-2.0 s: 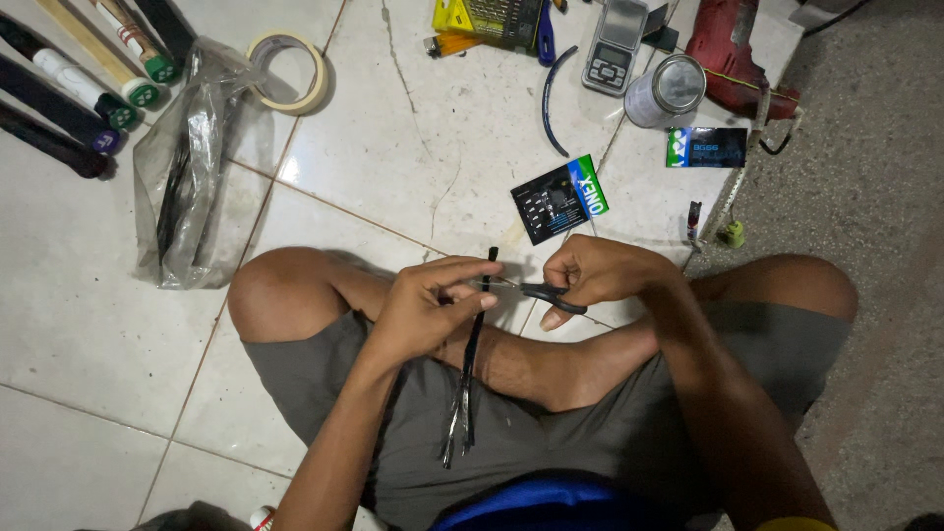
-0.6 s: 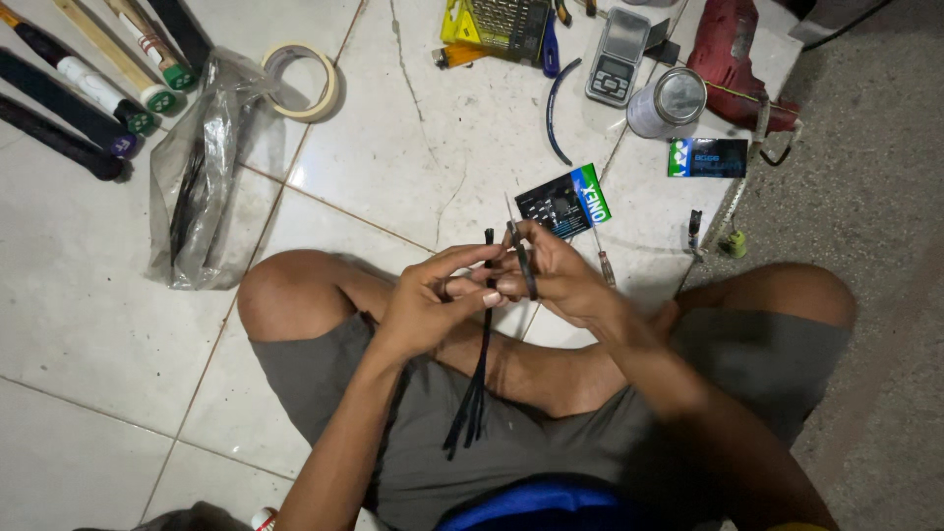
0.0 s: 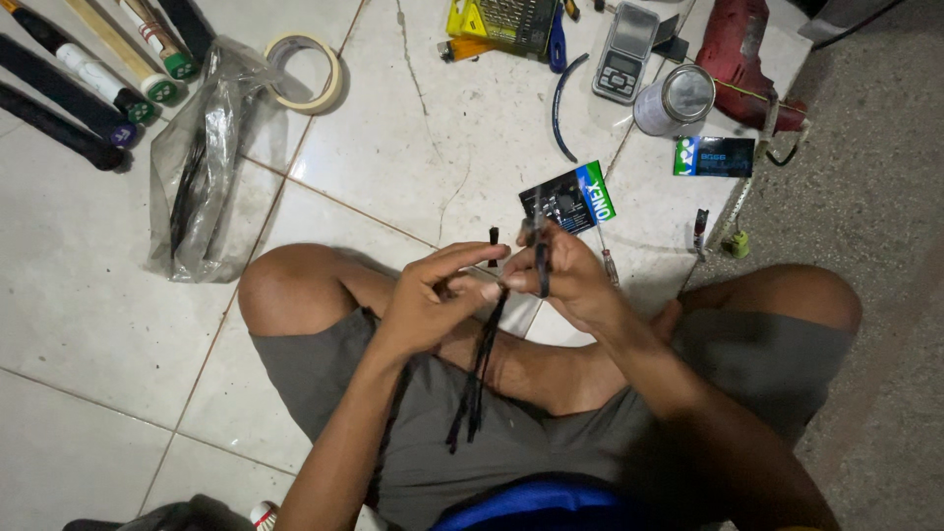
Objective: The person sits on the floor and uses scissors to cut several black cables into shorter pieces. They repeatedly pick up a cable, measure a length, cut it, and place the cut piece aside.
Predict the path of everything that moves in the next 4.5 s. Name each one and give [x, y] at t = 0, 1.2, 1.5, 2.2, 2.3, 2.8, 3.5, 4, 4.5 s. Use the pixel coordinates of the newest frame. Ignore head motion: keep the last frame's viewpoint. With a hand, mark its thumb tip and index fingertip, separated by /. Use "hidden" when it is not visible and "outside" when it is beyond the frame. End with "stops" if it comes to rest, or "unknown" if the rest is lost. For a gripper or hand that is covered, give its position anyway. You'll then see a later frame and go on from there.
small black-handled scissors: [540, 248] [550, 235] [546, 234] [541, 222] [546, 222] [541, 231] [547, 227] [549, 223] [553, 220]
bundle of long black cables: [481, 363] [462, 342] [462, 338] [463, 335] [462, 332] [462, 331] [467, 337] [460, 336] [463, 330]
left hand: [498, 292]/[497, 250] [499, 267]/[514, 270] [499, 264]/[509, 262] [498, 263]/[505, 258] [497, 261]/[504, 258] [494, 266]/[506, 263] [512, 281]/[507, 253] [504, 276]/[513, 272] [482, 275]/[513, 267]
right hand: [509, 283]/[520, 243] [515, 268]/[533, 225] [511, 269]/[529, 224] [506, 252]/[533, 217] [509, 248]/[537, 214] [506, 264]/[523, 230] [509, 256]/[531, 221] [511, 249]/[533, 223] [515, 249]/[532, 220]

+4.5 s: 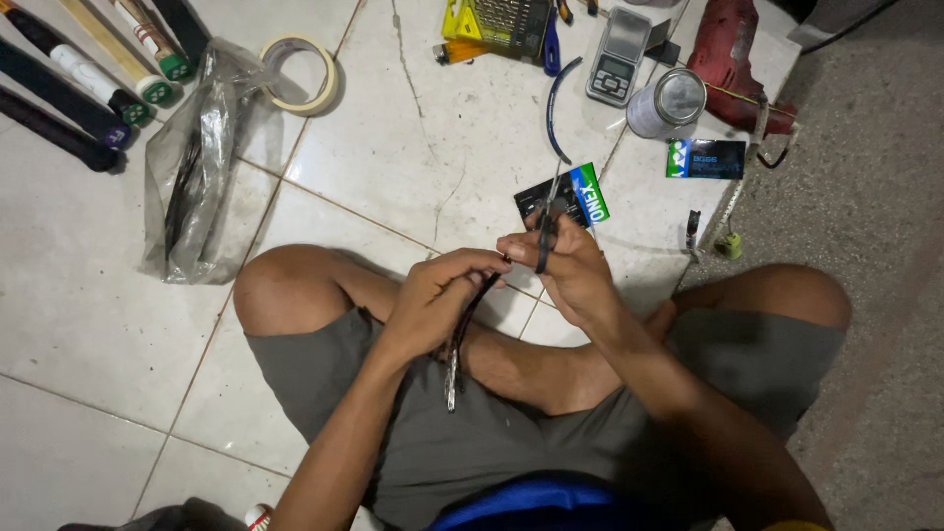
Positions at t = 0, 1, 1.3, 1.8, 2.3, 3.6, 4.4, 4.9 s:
small black-handled scissors: [547, 221] [556, 286] [547, 289] [541, 292] [540, 287] [573, 233] [587, 202] [542, 233]
bundle of long black cables: [459, 330] [469, 312] [472, 318] [474, 323] [470, 321] [477, 321] [486, 323] [490, 325]
short cut black cable piece: hidden hidden hidden hidden hidden hidden [533, 260] [514, 297]
left hand: [477, 275]/[508, 268] [480, 282]/[495, 247] [492, 291]/[504, 259] [501, 296]/[514, 266] [494, 293]/[508, 261] [492, 290]/[499, 250] [497, 287]/[485, 216] [498, 290]/[476, 201]
right hand: [510, 249]/[527, 221] [564, 330]/[579, 302] [557, 330]/[577, 306] [547, 328]/[568, 307] [552, 327]/[577, 305] [543, 268]/[543, 218] [544, 242]/[552, 205] [514, 279]/[519, 237]

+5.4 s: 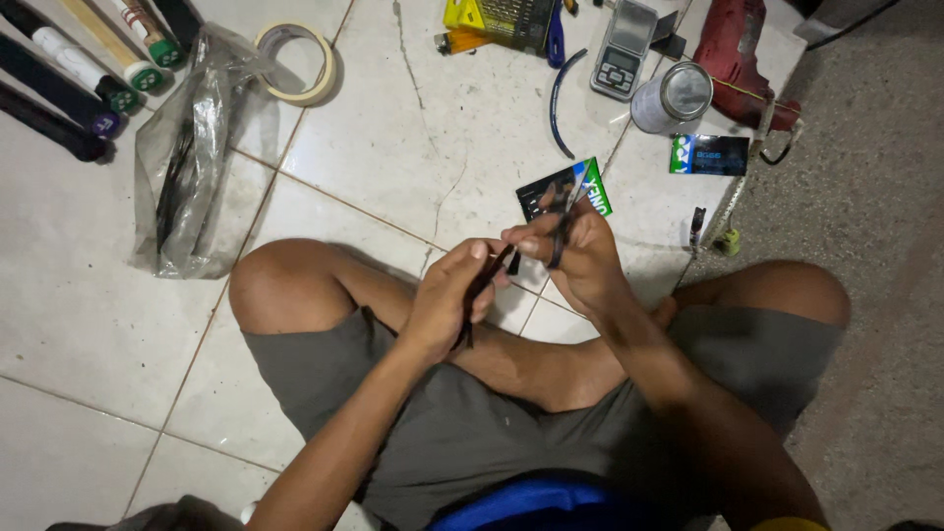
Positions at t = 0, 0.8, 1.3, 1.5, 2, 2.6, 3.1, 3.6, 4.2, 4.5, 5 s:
small black-handled scissors: [566, 218] [610, 193] [570, 215] [575, 211] [591, 207] [563, 271] [570, 271] [552, 149] [472, 125] [466, 131] [481, 126]
bundle of long black cables: [475, 295] [511, 278] [477, 303] [472, 303] [469, 276] [475, 291] [459, 264] [445, 240] [413, 253] [405, 250] [417, 249]
short cut black cable piece: [513, 261] [551, 241] [515, 268] [514, 264] [513, 244] hidden hidden [504, 192] [463, 171] [455, 169] [465, 177]
left hand: [478, 244]/[505, 247] [488, 237]/[494, 252] [495, 265]/[514, 263] [505, 252]/[515, 272] [511, 261]/[511, 245] [509, 266]/[515, 251] [511, 266]/[519, 255] [481, 230]/[481, 226] [425, 189]/[433, 187] [422, 193]/[428, 188] [422, 198]/[439, 190]
right hand: [522, 245]/[543, 205] [564, 219]/[586, 178] [522, 252]/[542, 204] [530, 244]/[544, 205] [530, 240]/[557, 187] [512, 266]/[555, 233] [514, 270]/[525, 258] [511, 171]/[554, 152] [461, 151]/[493, 130] [455, 154]/[479, 132] [466, 160]/[495, 132]

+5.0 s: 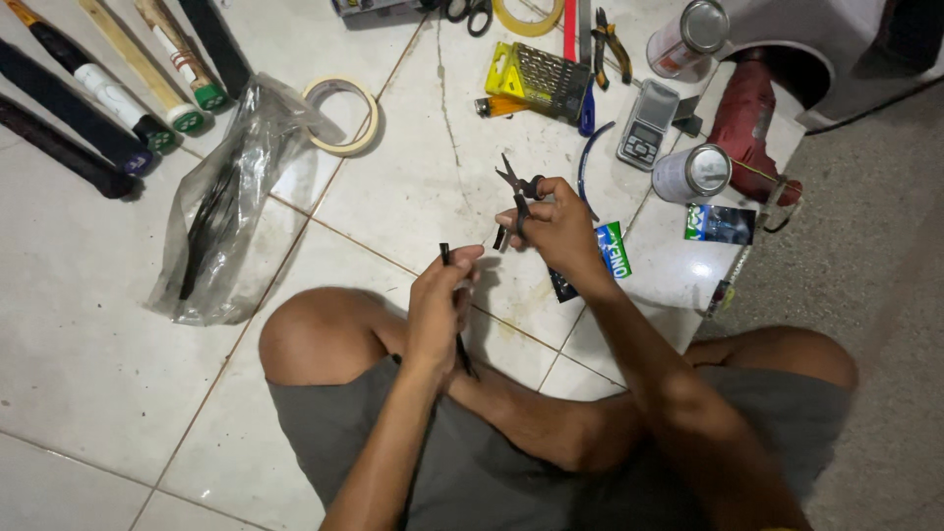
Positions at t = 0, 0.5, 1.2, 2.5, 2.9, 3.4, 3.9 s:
small black-handled scissors: [519, 190] [536, 217] [526, 222] [572, 186] [511, 186] [536, 183] [594, 278]
bundle of long black cables: [456, 310] [478, 310] [488, 326] [481, 312] [462, 296] [462, 298] [504, 290]
short cut black cable piece: [500, 237] [506, 273] [504, 278] [525, 233] [491, 224] stops
left hand: [465, 261]/[479, 252] [481, 280]/[506, 265] [502, 278]/[510, 292] [484, 279]/[494, 286] [460, 268]/[469, 276] [462, 268]/[472, 273] [501, 282]/[513, 290]
right hand: [503, 221]/[531, 197] [511, 254]/[541, 221] [501, 261]/[528, 228] [534, 214]/[570, 190] [493, 208]/[523, 193] [518, 200]/[545, 182] [558, 313]/[577, 284]

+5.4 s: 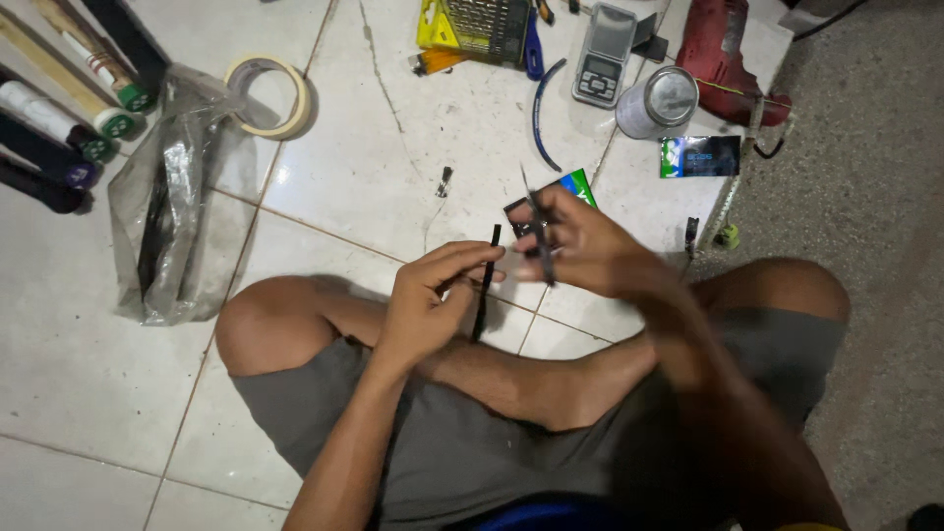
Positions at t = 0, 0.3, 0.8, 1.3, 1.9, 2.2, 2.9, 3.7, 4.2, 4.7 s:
small black-handled scissors: [537, 229] [564, 283] [550, 287] [546, 287] [545, 286] [545, 285] [544, 288] [542, 289] [541, 289] [566, 237]
bundle of long black cables: [487, 283] [477, 287] [487, 301] [488, 304] [485, 304] [483, 303] [483, 307] [483, 308] stops
left hand: [462, 277]/[499, 252] [470, 277]/[488, 250] [494, 291]/[503, 262] [495, 294]/[504, 264] [493, 295]/[498, 264] [494, 296]/[500, 264] [492, 297]/[500, 265] [491, 299]/[499, 267] [492, 299]/[500, 267] [490, 292]/[488, 241]
right hand: [522, 278]/[526, 216] [569, 320]/[588, 297] [557, 323]/[579, 299] [552, 323]/[575, 301] [555, 321]/[580, 298] [555, 321]/[580, 300] [554, 324]/[581, 301] [554, 323]/[582, 299] [554, 323]/[583, 301] [537, 287]/[539, 225]

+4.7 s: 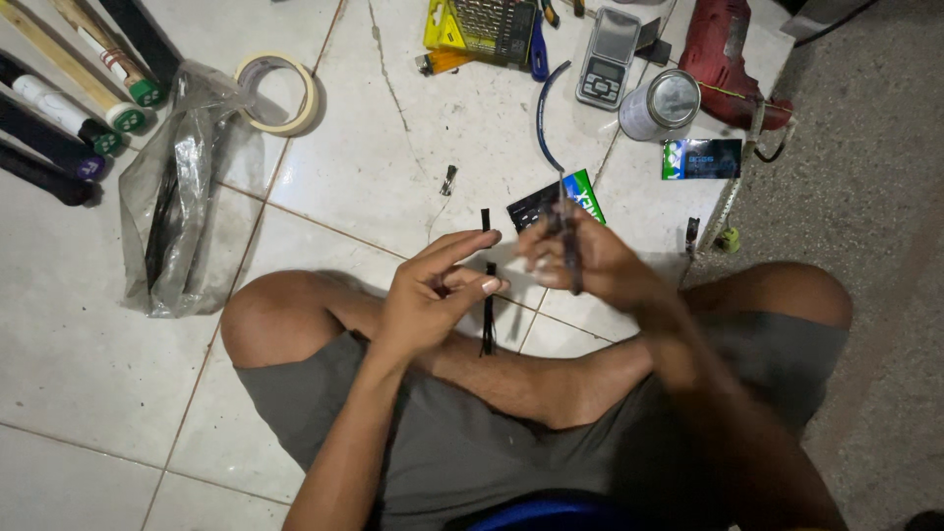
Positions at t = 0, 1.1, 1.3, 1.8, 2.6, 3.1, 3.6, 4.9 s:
small black-handled scissors: [568, 233] [578, 220] [578, 220] [576, 232] [551, 228] [538, 226] [568, 210] [560, 219]
bundle of long black cables: [488, 307] [520, 321] [519, 323] [516, 310] [495, 294] [494, 298] [473, 302] [478, 300]
left hand: [493, 285]/[491, 235] [509, 320]/[516, 273] [509, 323]/[518, 280] [498, 287]/[514, 283] [491, 264]/[491, 252] [500, 264]/[500, 253] [482, 258]/[486, 249] [486, 261]/[489, 254]
right hand: [539, 282]/[541, 221] [535, 261]/[549, 217] [535, 262]/[549, 216] [530, 274]/[543, 224] [511, 256]/[540, 216] [499, 254]/[528, 220] [516, 235]/[542, 207] [514, 244]/[543, 210]

